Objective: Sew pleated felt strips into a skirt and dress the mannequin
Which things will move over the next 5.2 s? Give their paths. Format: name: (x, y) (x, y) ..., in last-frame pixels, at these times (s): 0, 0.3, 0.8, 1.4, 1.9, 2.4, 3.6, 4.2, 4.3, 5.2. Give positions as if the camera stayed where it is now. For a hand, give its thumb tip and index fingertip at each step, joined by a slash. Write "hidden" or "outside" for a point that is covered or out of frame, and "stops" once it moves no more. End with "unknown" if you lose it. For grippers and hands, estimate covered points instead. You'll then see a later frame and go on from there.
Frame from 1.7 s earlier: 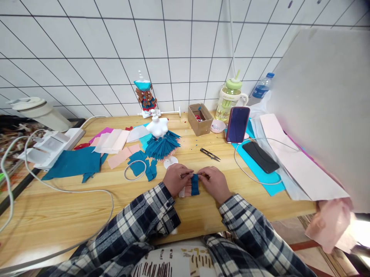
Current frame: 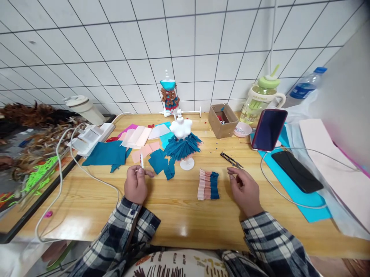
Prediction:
thin white tape roll: (142, 164) (170, 186) (179, 189) (178, 190) (179, 194) (156, 170) stops
left hand: (142, 169)/(143, 169) (162, 199)/(165, 194) (182, 205)/(186, 199) (182, 204)/(186, 199) (182, 205)/(185, 206) (154, 178)/(157, 173) (196, 191)/(196, 196) (194, 182)/(195, 187) (194, 184)/(198, 184) (196, 192)/(198, 190)
right hand: (233, 176)/(228, 170) (195, 202)/(193, 197) (188, 200)/(184, 192) (190, 199)/(191, 188) (189, 204)/(185, 206) (196, 199)/(196, 202) (198, 191)/(198, 191) (206, 185)/(208, 170) (204, 186)/(202, 181) (202, 188)/(200, 191)

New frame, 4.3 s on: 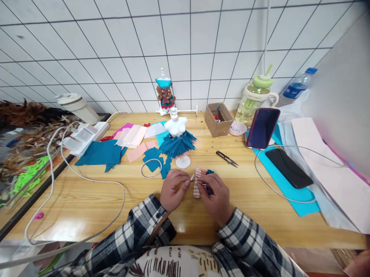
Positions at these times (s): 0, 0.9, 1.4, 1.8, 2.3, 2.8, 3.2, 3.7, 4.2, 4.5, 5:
left hand: (189, 181)/(193, 181) (192, 189)/(193, 188) (190, 187)/(191, 190) (189, 187)/(189, 192) (186, 191)/(187, 194) (187, 190)/(187, 194) (187, 191)/(187, 194) (185, 187)/(187, 190) (194, 193)/(196, 194) (195, 194)/(198, 194) (200, 194)/(202, 187)
right hand: (200, 183)/(197, 178) (197, 186)/(195, 188) (197, 187)/(197, 189) (202, 179)/(204, 183) (227, 122)/(228, 125) (225, 111)/(221, 109) (222, 112)/(222, 114) (237, 146)/(237, 142) (197, 192)/(195, 187) (198, 192)/(197, 189) (211, 195)/(210, 198)

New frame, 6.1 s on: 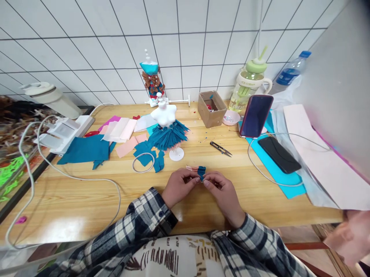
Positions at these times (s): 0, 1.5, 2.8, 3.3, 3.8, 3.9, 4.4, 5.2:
pleated pink and teal felt strips: (198, 172) (200, 178) (192, 192) (194, 192) (207, 176) (205, 181) (196, 172) (207, 166)
left hand: (199, 179)/(201, 178) (198, 180)/(198, 180) (190, 191)/(188, 190) (186, 191)/(189, 188) (149, 125)/(151, 107) (141, 129)/(139, 110) (179, 175)/(188, 174) (149, 124)/(160, 106)
right hand: (204, 181)/(203, 182) (201, 184)/(204, 169) (191, 192)/(188, 184) (197, 193)/(195, 193) (211, 179)/(209, 176) (213, 177)/(211, 164) (191, 172)/(186, 160) (207, 148)/(204, 156)

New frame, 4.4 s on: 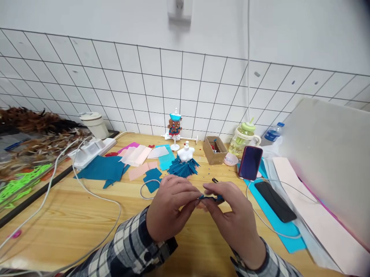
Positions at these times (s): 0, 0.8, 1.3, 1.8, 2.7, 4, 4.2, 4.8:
pleated pink and teal felt strips: (207, 201) (217, 196) (183, 184) (185, 173) (189, 180) (172, 194) (171, 194) (175, 193)
white mini mannequin with teal skirt: (185, 162) (184, 163) (182, 173) (182, 174) (183, 177) (177, 181) (173, 180) (171, 180)
left hand: (197, 199)/(204, 200) (180, 158)/(185, 146) (185, 166)/(191, 152) unknown
right hand: (206, 198)/(205, 188) (222, 180)/(219, 186) (183, 166)/(182, 170) (185, 158)/(180, 160) (189, 164)/(189, 166) (187, 198)/(187, 181) (193, 194)/(191, 192) (193, 192)/(192, 188)

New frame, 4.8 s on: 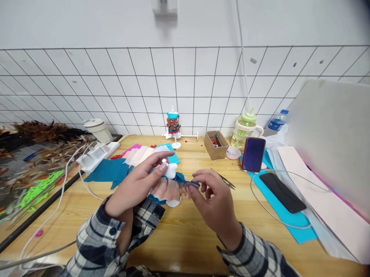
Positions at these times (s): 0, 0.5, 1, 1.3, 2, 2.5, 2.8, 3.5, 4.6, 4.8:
pleated pink and teal felt strips: (172, 189) (173, 183) (173, 186) (170, 187) (168, 190) (172, 190) (173, 189) (175, 194) (178, 197) (178, 199)
white mini mannequin with teal skirt: (169, 177) (167, 176) (168, 178) (168, 178) (167, 180) (167, 180) (170, 179) (173, 185) (172, 190) (172, 191)
left hand: (168, 165)/(173, 156) (171, 170)/(171, 163) (169, 174)/(171, 156) (166, 194)/(152, 172) (156, 190)/(150, 177) (165, 186)/(158, 165) (167, 187)/(163, 164) (165, 194)/(168, 173) (178, 209)/(168, 164) (183, 209)/(170, 164)
right hand: (190, 187)/(189, 183) (190, 169)/(190, 168) (186, 176)/(186, 175) (187, 179)/(185, 177) (179, 180)/(180, 179) (183, 183)/(181, 178) (186, 178)/(184, 178) (187, 174)/(184, 175) (181, 187)/(175, 188) (182, 188)/(177, 184)

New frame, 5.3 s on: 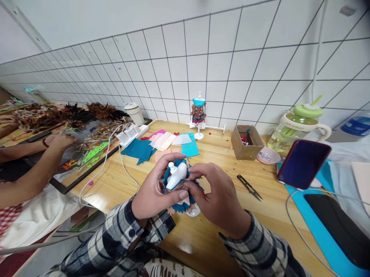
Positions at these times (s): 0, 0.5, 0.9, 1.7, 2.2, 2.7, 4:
white mini mannequin with teal skirt: (177, 183) (179, 183) (176, 184) (185, 177) (185, 174) (184, 175) (187, 181)
left hand: (189, 195)/(183, 158) (165, 190)/(179, 157) (172, 195)/(166, 169) (172, 177)/(172, 175) (170, 172)/(173, 164) (168, 172)/(174, 168) (186, 188)/(184, 159)
right hand: (190, 182)/(188, 175) (192, 181)/(191, 182) (193, 184)/(193, 185) (195, 180)/(199, 182) (196, 181)/(200, 185) (197, 182)/(200, 185) (197, 181)/(195, 183)

